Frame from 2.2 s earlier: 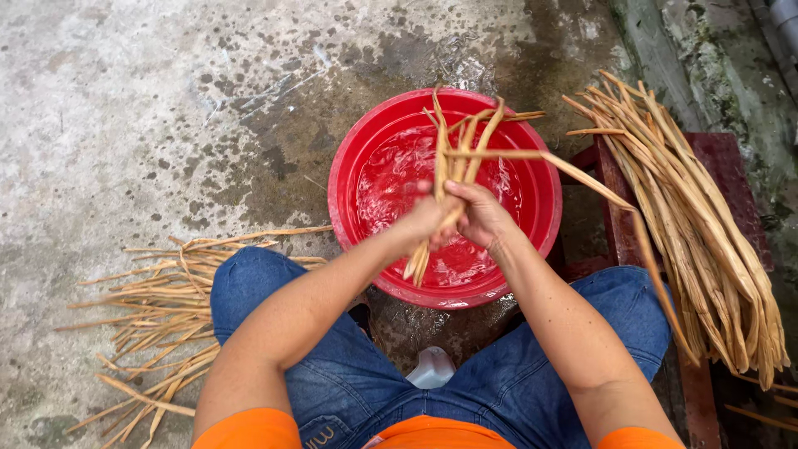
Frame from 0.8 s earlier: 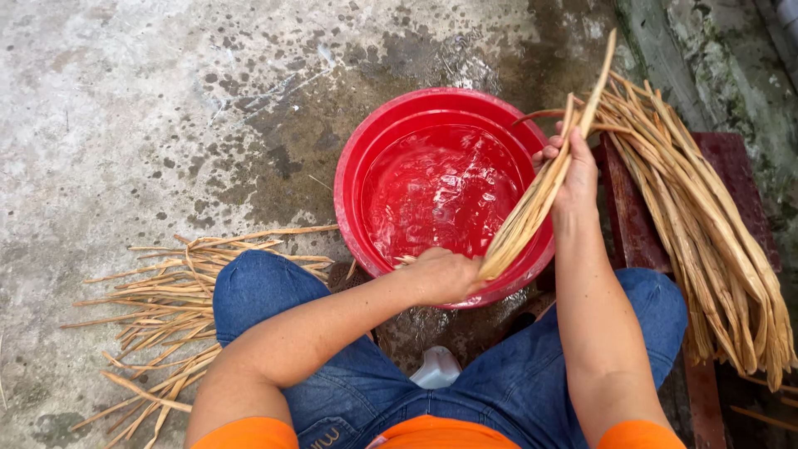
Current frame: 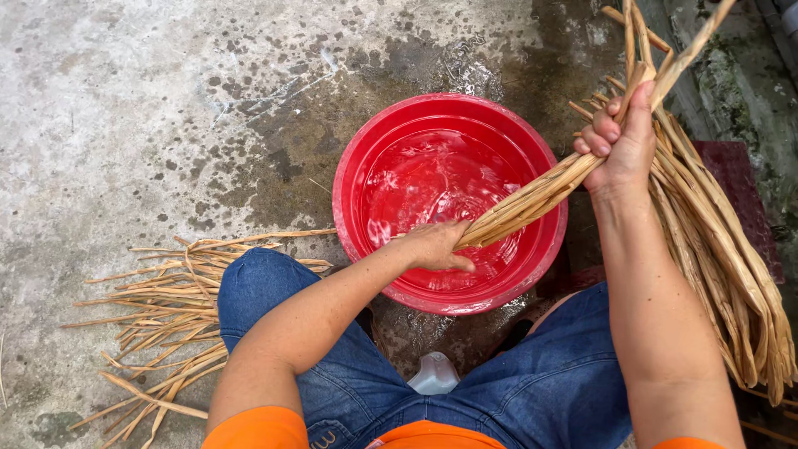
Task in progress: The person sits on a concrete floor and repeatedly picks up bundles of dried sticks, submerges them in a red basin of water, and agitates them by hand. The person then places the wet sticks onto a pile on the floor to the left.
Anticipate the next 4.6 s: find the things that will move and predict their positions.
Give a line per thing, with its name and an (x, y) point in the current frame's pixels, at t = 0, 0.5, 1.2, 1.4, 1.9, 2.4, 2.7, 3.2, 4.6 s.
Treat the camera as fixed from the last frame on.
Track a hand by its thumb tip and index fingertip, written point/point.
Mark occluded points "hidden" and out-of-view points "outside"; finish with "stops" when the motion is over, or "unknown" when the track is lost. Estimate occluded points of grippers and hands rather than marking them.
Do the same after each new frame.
bundle of dried tan stalks: (571, 172) (526, 175) (483, 142) (493, 176) (526, 212) (480, 187) (518, 195) (482, 181) (437, 140)
left hand: (476, 269)/(473, 220) (523, 202)/(512, 177) (473, 165)/(477, 166) (495, 194)/(492, 198) (464, 247)/(456, 244) (486, 209)/(486, 203) (495, 228)/(499, 225) (492, 204)/(489, 207) (446, 145)/(443, 110)
right hand: (655, 88)/(617, 114) (565, 116)/(542, 116) (585, 102)/(520, 105) (483, 154)/(477, 145) (726, 111)/(686, 99) (486, 154)/(478, 149) (623, 108)/(597, 108) (477, 164)/(473, 156) (441, 206)/(442, 177)

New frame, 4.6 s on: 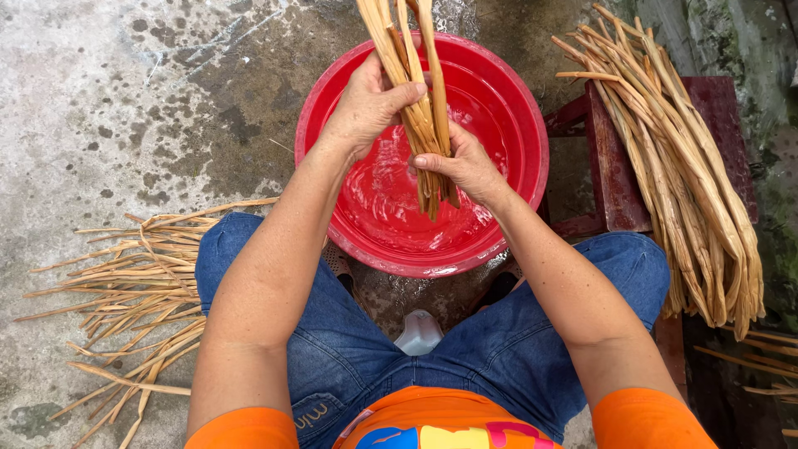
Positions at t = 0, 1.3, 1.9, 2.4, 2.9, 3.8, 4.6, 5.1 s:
bundle of dried tan stalks: (409, 81) (422, 91) (457, 90) (471, 91) (485, 74) (455, 86) (414, 63) (411, 126)
left hand: (419, 86)/(414, 45) (435, 86)/(419, 27) (443, 97)/(427, 79) (441, 134)/(431, 119) (521, 207)/(550, 200) (558, 396)/(581, 422) (520, 282)/(533, 296) (449, 154)/(464, 148)
right hand: (417, 156)/(416, 123) (441, 134)/(424, 130) (450, 115)/(436, 112) (461, 100)/(455, 99) (461, 102)/(464, 83) (439, 107)/(442, 96) (402, 115)/(407, 102) (398, 207)/(402, 201)

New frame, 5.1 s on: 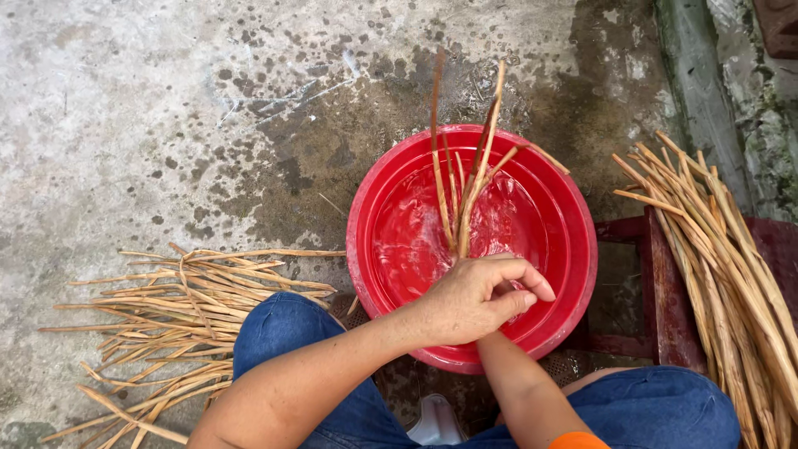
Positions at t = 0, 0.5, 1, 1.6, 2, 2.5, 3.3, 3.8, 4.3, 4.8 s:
bundle of dried tan stalks: (464, 218) (436, 238) (485, 207) (427, 190) (417, 180) (423, 174) (412, 237) (478, 197) (469, 195) (474, 209)
left hand: (529, 300)/(544, 296) (519, 275)/(517, 276) (528, 220)/(523, 223) (406, 108)/(417, 125) (373, 98)/(377, 110) (433, 151)/(407, 117) (470, 223)/(459, 214) (510, 205)/(511, 238) (449, 124)/(457, 132) (440, 127)/(448, 139)
right hand: (439, 295)/(443, 289) (464, 293)/(468, 298) (501, 269)/(525, 239) (509, 302)/(515, 286) (512, 288)/(509, 285) (502, 271)/(502, 256) (452, 303)/(450, 307) (499, 247)/(496, 240) (557, 308)/(566, 298) (560, 306)/(571, 293)

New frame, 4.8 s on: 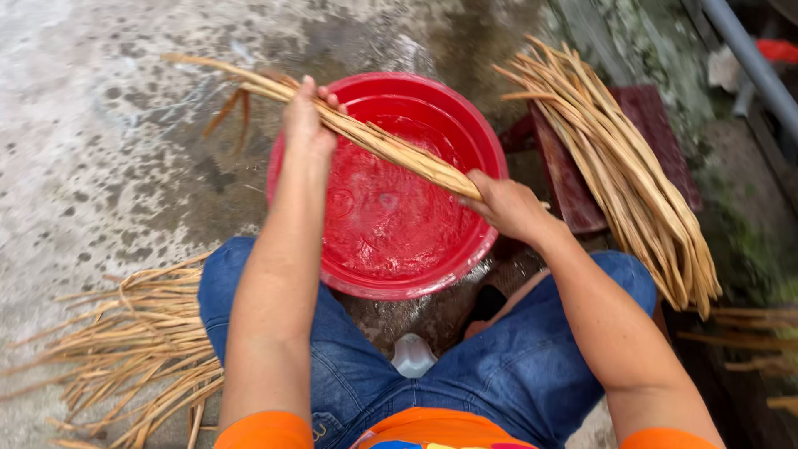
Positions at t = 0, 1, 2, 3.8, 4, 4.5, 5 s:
bundle of dried tan stalks: (362, 135) (624, 160) (613, 141) hidden hidden hidden hidden
bundle of dried tan stalks: hidden hidden hidden (170, 284) (170, 284) (170, 284) (176, 305)
left hand: (306, 66)/(318, 75) (415, 79)/(420, 70) (305, 36)/(313, 24) (217, 297)/(200, 274) (211, 268)/(199, 235) (231, 273)/(229, 234) (221, 292)/(222, 281)
right hand: (464, 201)/(471, 188) (684, 251)/(702, 245) (653, 214)/(704, 195) unknown

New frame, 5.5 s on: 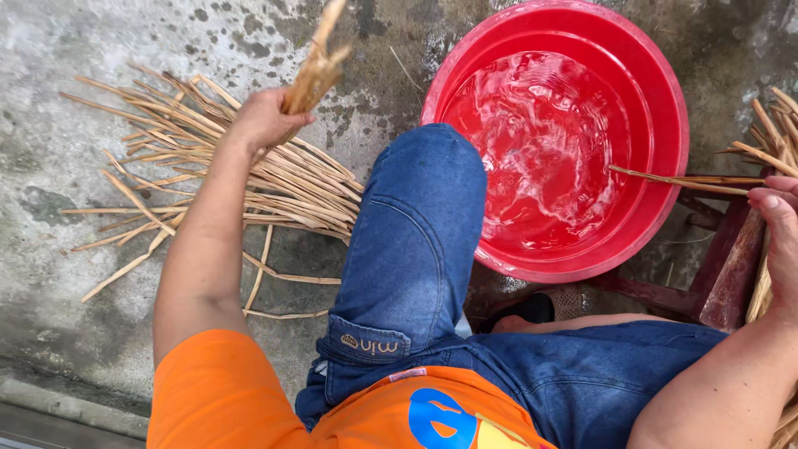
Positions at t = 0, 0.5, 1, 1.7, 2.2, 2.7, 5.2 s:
bundle of dried tan stalks: (297, 97) hidden hidden (534, 124) (544, 147) (478, 158) (692, 74)
right hand: (770, 199)/(771, 183) (770, 212)/(777, 197) (767, 246)/(773, 229) (514, 165)/(529, 133) (589, 152)/(594, 151) (488, 201)/(493, 195) (673, 60)/(676, 53)

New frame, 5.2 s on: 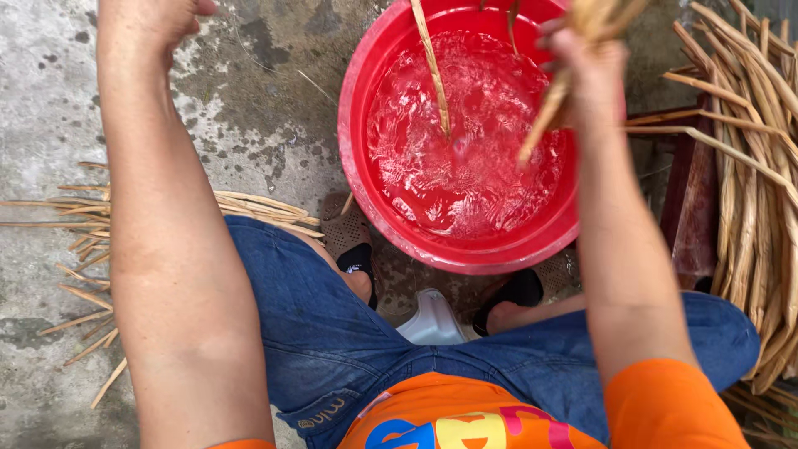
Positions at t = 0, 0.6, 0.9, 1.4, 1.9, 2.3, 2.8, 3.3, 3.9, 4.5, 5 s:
bundle of dried tan stalks: (580, 44) (431, 137) (480, 152) (613, 114) (546, 81) (558, 85) (553, 72) (552, 79) (526, 66) (589, 73) (547, 36)
right hand: (557, 33)/(559, 24) (434, 165)/(445, 144) (475, 173)/(471, 161) (577, 139)/(587, 103) (606, 135)/(595, 112) (567, 139)/(570, 128) (576, 141)/(580, 119) (576, 129)/(554, 130) (543, 163)/(530, 152) (547, 145)/(561, 117) (657, 133)/(596, 105)

